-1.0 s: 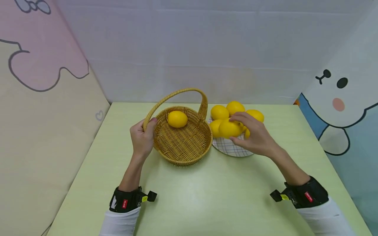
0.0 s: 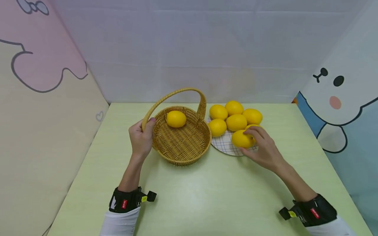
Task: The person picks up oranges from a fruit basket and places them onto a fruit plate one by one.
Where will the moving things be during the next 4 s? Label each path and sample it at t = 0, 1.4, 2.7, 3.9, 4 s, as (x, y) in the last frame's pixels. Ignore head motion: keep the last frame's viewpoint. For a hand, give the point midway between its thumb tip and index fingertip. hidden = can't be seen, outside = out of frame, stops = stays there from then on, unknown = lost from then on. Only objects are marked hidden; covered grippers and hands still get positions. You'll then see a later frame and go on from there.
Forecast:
right hand: (243, 142) (248, 146) (245, 133) (186, 129) (183, 127)

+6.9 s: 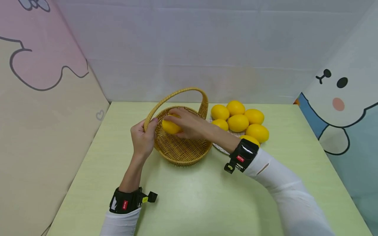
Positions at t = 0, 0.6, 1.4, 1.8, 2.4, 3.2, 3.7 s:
yellow citrus fruit: (172, 125) (187, 125) (220, 128) (226, 133) (226, 139) (224, 143) (224, 143)
right hand: (170, 127) (185, 129) (219, 131) (225, 138) (223, 145) stops

